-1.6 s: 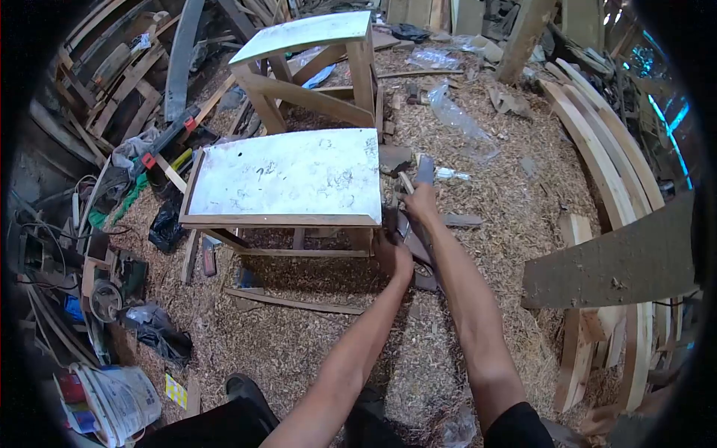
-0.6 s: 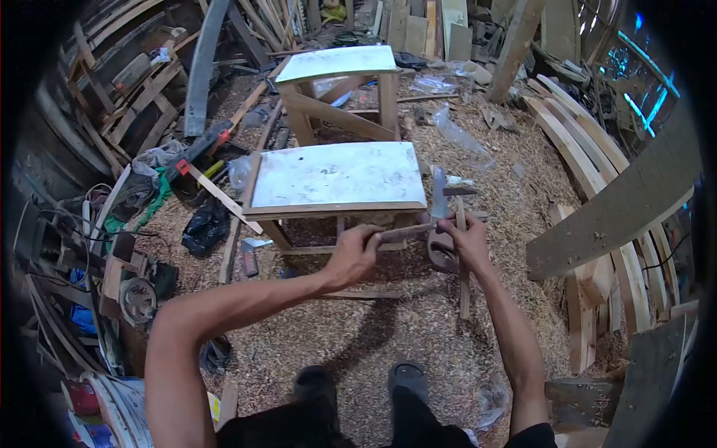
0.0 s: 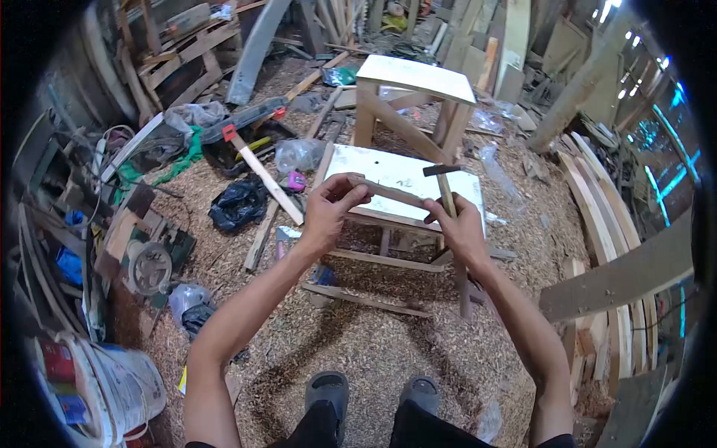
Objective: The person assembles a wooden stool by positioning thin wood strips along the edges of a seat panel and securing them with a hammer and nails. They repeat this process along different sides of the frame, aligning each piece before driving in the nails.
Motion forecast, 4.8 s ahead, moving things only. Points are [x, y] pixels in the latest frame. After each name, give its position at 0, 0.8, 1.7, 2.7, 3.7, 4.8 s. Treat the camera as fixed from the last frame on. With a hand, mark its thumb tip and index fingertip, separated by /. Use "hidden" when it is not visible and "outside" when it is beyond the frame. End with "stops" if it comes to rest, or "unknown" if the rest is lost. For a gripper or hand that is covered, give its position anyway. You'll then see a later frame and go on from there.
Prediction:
hammer with long wooden handle: [455, 228] [378, 294] [402, 296] [511, 244] [510, 235] [509, 219]
short thin wood strip: [391, 194] [347, 289] [359, 304] [472, 202] [471, 204] [487, 189]
left hand: [363, 189]/[363, 181] [335, 291]/[328, 288] [369, 277]/[373, 278] [467, 208]/[467, 197] [467, 207]/[465, 198] [482, 186]/[482, 181]
right hand: [427, 202]/[434, 210] [378, 297]/[377, 289] [376, 289]/[383, 275] [505, 223]/[508, 210] [504, 230]/[508, 208] [497, 187]/[493, 196]

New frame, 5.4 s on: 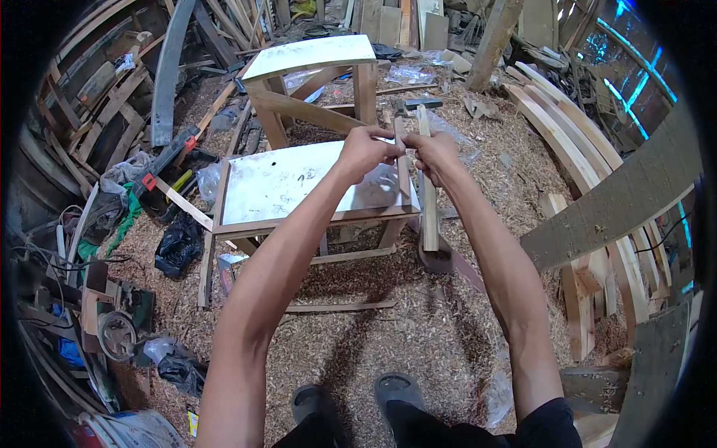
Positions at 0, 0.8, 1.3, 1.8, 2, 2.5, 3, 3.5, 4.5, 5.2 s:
hammer with long wooden handle: [428, 171] [442, 206] [445, 212] [446, 209] [445, 210] [443, 211] [443, 212] [443, 211] [478, 188] [474, 412]
short thin wood strip: [402, 160] [407, 180] [409, 182] [410, 182] [409, 180] [409, 180] [409, 180] [407, 179] [406, 170] [406, 170]
left hand: [401, 150]/[393, 140] [406, 167]/[398, 156] [407, 169]/[400, 162] [406, 172]/[396, 162] [405, 172]/[396, 161] [402, 173]/[395, 163] [405, 170]/[396, 162] [402, 170]/[395, 163] [370, 136]/[367, 131] outside
right hand: [405, 138]/[411, 147] [414, 185]/[415, 182] [417, 192]/[418, 186] [418, 192]/[418, 187] [417, 192]/[417, 186] [419, 194]/[416, 184] [416, 193]/[414, 183] [414, 191]/[414, 182] [453, 163]/[455, 165] [429, 367]/[435, 372]

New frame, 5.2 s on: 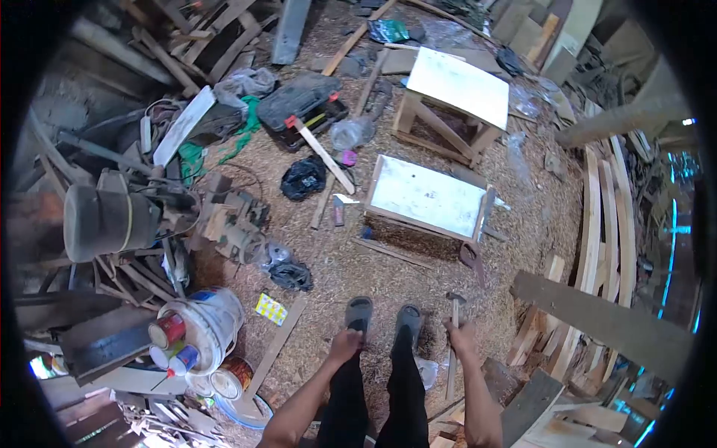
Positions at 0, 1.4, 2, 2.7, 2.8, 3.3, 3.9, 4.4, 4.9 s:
hammer with long wooden handle: [454, 342] [321, 183] [315, 185] [304, 177] [307, 177] [448, 209] [497, 239] [490, 234] [489, 234]
left hand: [362, 335]/[362, 339] [298, 184]/[299, 182] [306, 183]/[304, 182] [296, 178]/[296, 173] [297, 175]/[297, 170] [430, 189]/[430, 186] [484, 217]/[483, 213] stops
right hand: [449, 319]/[449, 322] [312, 178]/[318, 177] [310, 181]/[312, 177] [298, 173]/[302, 171] [299, 168]/[302, 167] [439, 194]/[441, 193] [494, 226]/[493, 225] [486, 220]/[486, 218] [484, 222]/[484, 218]

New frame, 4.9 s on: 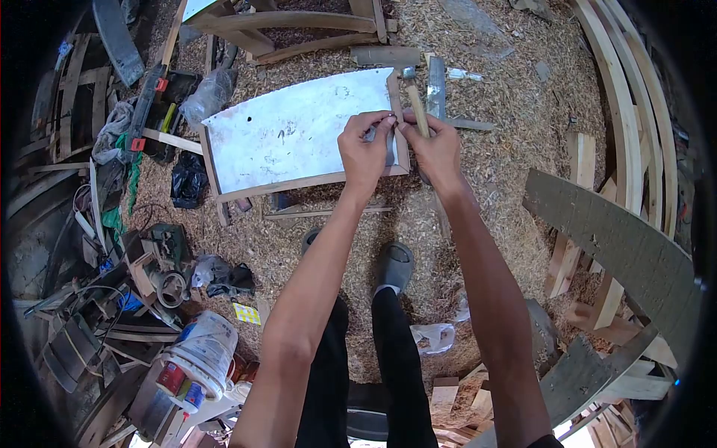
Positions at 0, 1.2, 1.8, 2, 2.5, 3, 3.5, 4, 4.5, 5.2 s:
hammer with long wooden handle: [428, 146] [429, 148] [438, 152] [446, 176] [440, 196] [440, 197] [437, 188] [437, 182] [444, 184] [426, 181]
left hand: [391, 120]/[387, 115] [392, 123]/[392, 115] [395, 127]/[396, 119] [396, 126]/[398, 119] [397, 132]/[394, 124] stops
right hand: [405, 126]/[408, 117] [404, 126]/[408, 117] [423, 132]/[429, 118] [438, 155]/[440, 140] [430, 187]/[439, 161] [435, 190]/[438, 165] [436, 180]/[438, 155] [435, 182]/[441, 155] [439, 182]/[442, 157] [411, 180]/[417, 167]

